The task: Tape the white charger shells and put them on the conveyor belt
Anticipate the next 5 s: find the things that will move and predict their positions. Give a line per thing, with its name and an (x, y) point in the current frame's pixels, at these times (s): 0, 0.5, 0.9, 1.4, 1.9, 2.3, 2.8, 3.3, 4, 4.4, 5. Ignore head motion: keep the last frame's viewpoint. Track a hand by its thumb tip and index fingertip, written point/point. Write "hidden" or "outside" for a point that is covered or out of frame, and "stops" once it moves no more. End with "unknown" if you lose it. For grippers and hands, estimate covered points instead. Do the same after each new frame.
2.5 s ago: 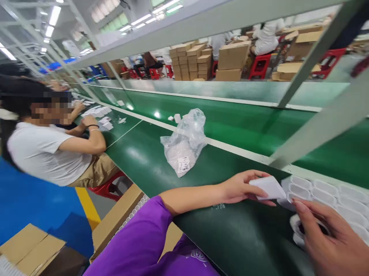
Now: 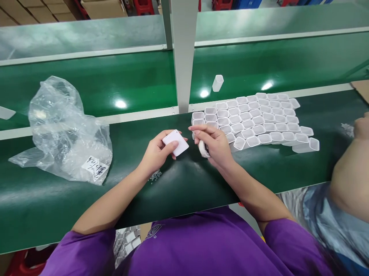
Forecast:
white charger shell: (176, 143) (149, 129) (149, 128) (151, 130) (170, 146) (172, 146) (174, 148) (173, 148) (172, 148) (172, 148) (166, 145)
left hand: (180, 139)/(180, 134) (155, 126)/(158, 124) (153, 123)/(153, 122) (155, 129)/(156, 123) (173, 142)/(177, 137) (176, 144)/(178, 137) (183, 151)/(180, 141) (181, 149)/(177, 139) (179, 147)/(175, 137) (180, 148)/(172, 139) (169, 143)/(171, 132)
right hand: (194, 131)/(190, 129) (190, 131)/(188, 133) (184, 144)/(184, 146) (182, 141)/(179, 145) (186, 136)/(181, 138) (186, 137)/(182, 137) (188, 144)/(180, 146) (186, 147)/(182, 145) (186, 147)/(181, 145) (182, 151)/(176, 147) (182, 154)/(172, 144)

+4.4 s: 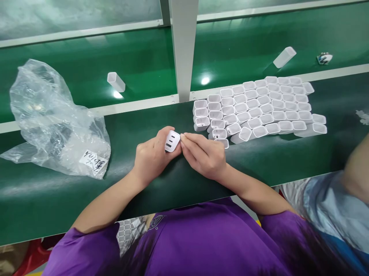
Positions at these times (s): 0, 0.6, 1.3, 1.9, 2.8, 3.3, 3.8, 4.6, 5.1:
white charger shell: (172, 141) (166, 138) (167, 141) (170, 145) (180, 155) (161, 131) (146, 110) (115, 82) (115, 82)
white charger shell: (202, 123) (202, 123) (202, 123) (202, 123) (202, 123) (202, 123) (202, 123) (202, 123) (188, 125)
small white tape roll: hidden hidden (191, 161) (192, 128) (187, 150) (189, 146) (180, 145) (176, 157) hidden
left hand: (181, 140)/(172, 130) (169, 135)/(171, 124) (169, 132)/(172, 130) (174, 131)/(179, 134) (173, 146)/(184, 143) (177, 146)/(181, 145) (151, 115)/(145, 102) (172, 96)/(160, 98) (185, 128)/(187, 116)
right hand: (183, 144)/(176, 139) (183, 148)/(172, 137) (186, 141)/(174, 132) (195, 116)/(189, 120) (186, 146)/(180, 144) (184, 149)/(173, 147) (176, 140)/(172, 138) (161, 159)/(165, 162) (169, 157)/(163, 156)

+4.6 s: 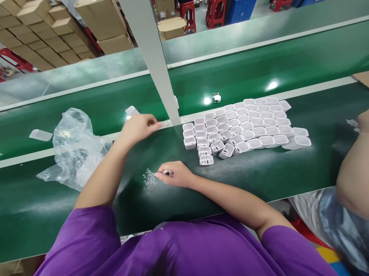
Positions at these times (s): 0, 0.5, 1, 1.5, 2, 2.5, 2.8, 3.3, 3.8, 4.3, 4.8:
white charger shell: (190, 143) (176, 145) (132, 137) (137, 142) (139, 146) (147, 155) (152, 158) (155, 159) stops
small white tape roll: (167, 173) hidden hidden hidden hidden (174, 162) (175, 163) (176, 163) (173, 168) stops
left hand: (163, 122)/(155, 125) (175, 147)/(176, 137) (132, 144)/(134, 134) (140, 144)/(141, 136) (145, 147)/(142, 139) (152, 155)/(151, 147) (157, 160)/(157, 150) (162, 163)/(157, 153) (167, 166)/(162, 150) (167, 165)/(163, 145) (168, 165)/(162, 146)
right hand: (154, 174)/(158, 178) (163, 174)/(159, 172) (155, 172)/(157, 173) (156, 171)/(156, 173) (154, 175)/(157, 176) (162, 153)/(164, 155) (167, 151)/(167, 152) (165, 153)/(164, 156) (166, 156)/(161, 157) (168, 156)/(162, 156) (167, 160)/(159, 154)

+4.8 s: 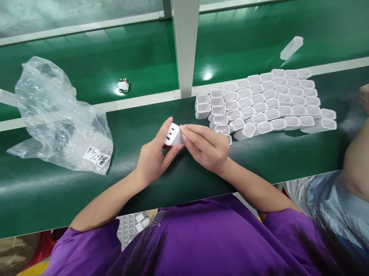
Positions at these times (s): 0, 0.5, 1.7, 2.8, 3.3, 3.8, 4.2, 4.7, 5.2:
white charger shell: (174, 136) (171, 139) (164, 147) (130, 75) (88, 73) stops
white charger shell: (203, 110) (203, 110) (203, 110) (203, 110) (203, 110) (191, 111) (167, 128) (164, 129) (168, 131)
small white tape roll: (195, 148) (195, 148) (189, 153) (194, 158) (195, 155) (197, 151) (199, 147) hidden hidden
left hand: (183, 145)/(175, 121) (173, 139)/(176, 123) (172, 140)/(176, 139) (134, 77)/(127, 64) (181, 113)/(177, 108) (192, 114)/(190, 102) (172, 138)/(170, 123) (167, 136)/(171, 124) (174, 141)/(172, 127)
right hand: (185, 138)/(175, 131) (181, 133)/(174, 128) (171, 142)/(175, 143) (178, 151)/(175, 153) (179, 159)/(178, 161) (173, 157)/(174, 159) (184, 125)/(185, 127) (183, 127)/(180, 128) (184, 127)/(183, 129)

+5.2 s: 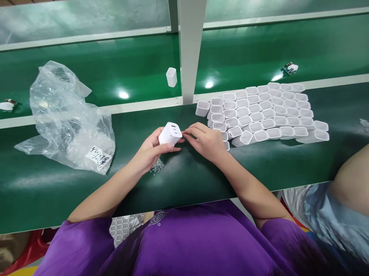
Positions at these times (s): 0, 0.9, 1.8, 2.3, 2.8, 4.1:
white charger shell: (170, 134) (172, 137) (174, 139) (169, 138) (172, 136) (170, 148)
small white tape roll: hidden (197, 153) hidden hidden (197, 152) (186, 147)
left hand: (175, 144)/(174, 131) (175, 140)/(174, 130) (184, 149)/(170, 136) (178, 145)/(165, 135) (178, 140)/(168, 133) (176, 151)/(173, 140)
right hand: (185, 132)/(183, 133) (183, 133)/(182, 135) (188, 138)/(181, 139) (183, 143)/(170, 137) (189, 124)/(184, 121) (187, 140)/(180, 141)

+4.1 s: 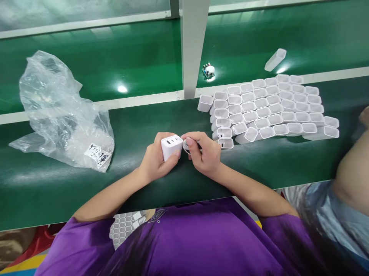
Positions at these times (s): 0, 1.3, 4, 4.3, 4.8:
white charger shell: (172, 147) hidden outside outside hidden
white charger shell: (205, 103) (205, 103) (164, 130) (171, 135) (173, 139)
small white tape roll: (188, 146) (182, 148) hidden (196, 147) (193, 151)
left hand: (178, 149)/(174, 138) (159, 70)/(153, 64) (167, 131)/(170, 126) (175, 137)/(170, 130) (182, 144)/(175, 130)
right hand: (189, 139)/(182, 139) (167, 144)/(180, 155) (180, 131)/(175, 132) (182, 129)/(184, 132) (184, 134)/(179, 135)

